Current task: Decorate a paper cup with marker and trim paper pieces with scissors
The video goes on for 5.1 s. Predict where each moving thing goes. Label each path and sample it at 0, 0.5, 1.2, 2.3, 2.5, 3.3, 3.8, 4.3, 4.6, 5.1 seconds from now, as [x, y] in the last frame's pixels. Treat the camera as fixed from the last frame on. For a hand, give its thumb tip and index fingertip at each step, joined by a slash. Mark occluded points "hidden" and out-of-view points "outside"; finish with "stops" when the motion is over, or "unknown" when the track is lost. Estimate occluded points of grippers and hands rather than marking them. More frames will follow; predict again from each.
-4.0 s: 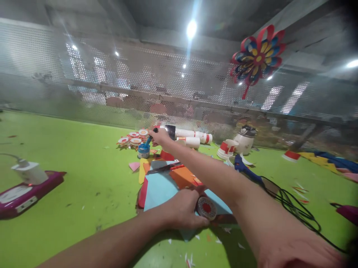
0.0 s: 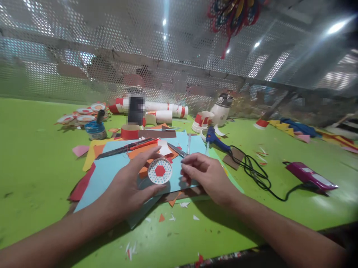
dotted paper cup base with red center: [160, 171] [155, 167] [154, 166] [164, 179] [166, 180] [168, 174] [169, 169] [168, 172] [166, 174] [166, 175]
left hand: [163, 181]/[160, 151] [158, 175]/[157, 154] [156, 173]/[158, 154] [164, 191]/[168, 165] [165, 191]/[169, 165] [165, 188]/[165, 162] [162, 186]/[164, 160] [161, 186]/[165, 157] [161, 187]/[165, 159] [161, 188]/[166, 162]
right hand: [181, 166]/[183, 165] [196, 146]/[201, 165] [195, 149]/[194, 149] [177, 174]/[176, 181] [177, 173]/[175, 180] [177, 176]/[179, 179] [176, 177]/[179, 177] [179, 170]/[180, 180] [176, 173]/[177, 183] [176, 175]/[177, 183]

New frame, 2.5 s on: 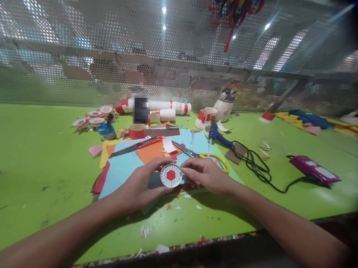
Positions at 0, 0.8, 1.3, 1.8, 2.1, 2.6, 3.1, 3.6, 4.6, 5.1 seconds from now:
dotted paper cup base with red center: [171, 176] [173, 171] [174, 166] [173, 168] [172, 171] [171, 172] [172, 173] [172, 172] [171, 174] [172, 175]
left hand: [171, 185]/[174, 163] [171, 182]/[170, 160] [168, 181]/[169, 158] [167, 181]/[169, 156] [167, 182]/[170, 158] [168, 182]/[171, 159] [169, 183]/[172, 160] [169, 183]/[172, 159] [172, 184]/[171, 162] [173, 186]/[177, 161]

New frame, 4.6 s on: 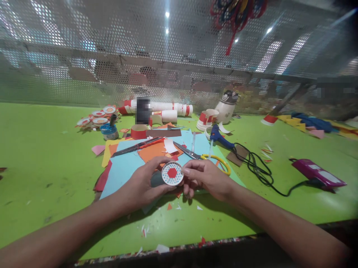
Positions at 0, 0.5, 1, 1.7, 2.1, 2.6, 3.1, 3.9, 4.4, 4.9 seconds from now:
left hand: [173, 184]/[173, 162] [174, 186]/[178, 161] [174, 189]/[178, 166] [172, 185]/[163, 168] [171, 180]/[166, 164] [171, 180]/[172, 156] [171, 181]/[174, 162] stops
right hand: [181, 170]/[181, 178] [181, 172]/[182, 179] [180, 171]/[182, 179] [179, 171]/[181, 179] [180, 171]/[181, 178] [180, 174]/[179, 178] [182, 174]/[180, 175] [186, 171]/[185, 174] [187, 172]/[185, 176] [195, 157]/[194, 165]

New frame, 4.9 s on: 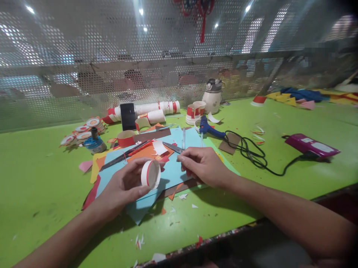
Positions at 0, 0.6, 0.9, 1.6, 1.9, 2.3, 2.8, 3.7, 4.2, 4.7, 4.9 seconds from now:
dotted paper cup base with red center: [151, 174] [151, 171] [149, 171] [143, 167] [133, 162] [124, 158] [130, 162] [129, 165] [125, 167] stops
scissors with red and yellow handles: [183, 152] [183, 152] [190, 160] [194, 170] [204, 164] [189, 161] [193, 173] [189, 182] stops
left hand: [153, 186]/[156, 164] [156, 180]/[155, 163] [154, 180]/[153, 162] [148, 174]/[148, 157] [138, 170]/[138, 151] [129, 166]/[129, 145] [131, 174]/[135, 150] [130, 177]/[135, 152] [127, 180]/[132, 153] [124, 184]/[130, 152] [126, 183]/[134, 154]
right hand: [179, 157]/[180, 165] [199, 149]/[198, 149] [207, 167]/[202, 160] [206, 182]/[196, 159] [202, 179]/[190, 156] [193, 168]/[188, 160] [199, 189]/[195, 178] [192, 198]/[193, 186] [191, 200]/[190, 182] [194, 196]/[189, 178] [193, 195]/[189, 182]

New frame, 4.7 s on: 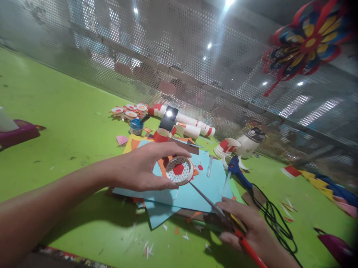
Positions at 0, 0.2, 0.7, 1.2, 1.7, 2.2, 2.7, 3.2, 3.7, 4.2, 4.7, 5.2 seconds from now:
right hand: [217, 236]/[214, 212] [216, 234]/[213, 215] [214, 232]/[210, 215] [216, 227]/[212, 213] [225, 227]/[213, 214] [226, 227]/[212, 218] [228, 226]/[213, 215] [228, 228]/[214, 212] [226, 229]/[213, 214] [228, 228]/[214, 212] [225, 228]/[213, 213] [229, 230]/[214, 215]

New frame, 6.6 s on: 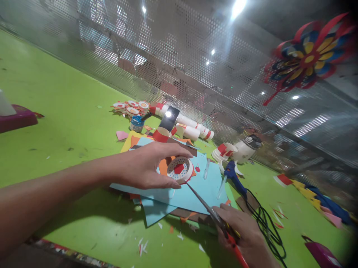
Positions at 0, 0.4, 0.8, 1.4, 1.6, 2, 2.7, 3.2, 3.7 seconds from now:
left hand: [179, 186]/[192, 158] [182, 186]/[189, 160] [179, 180]/[191, 157] [174, 177]/[195, 159] [173, 179]/[198, 162] [175, 181]/[199, 166] [175, 184]/[197, 167] [181, 184]/[197, 169] [182, 186]/[197, 171]

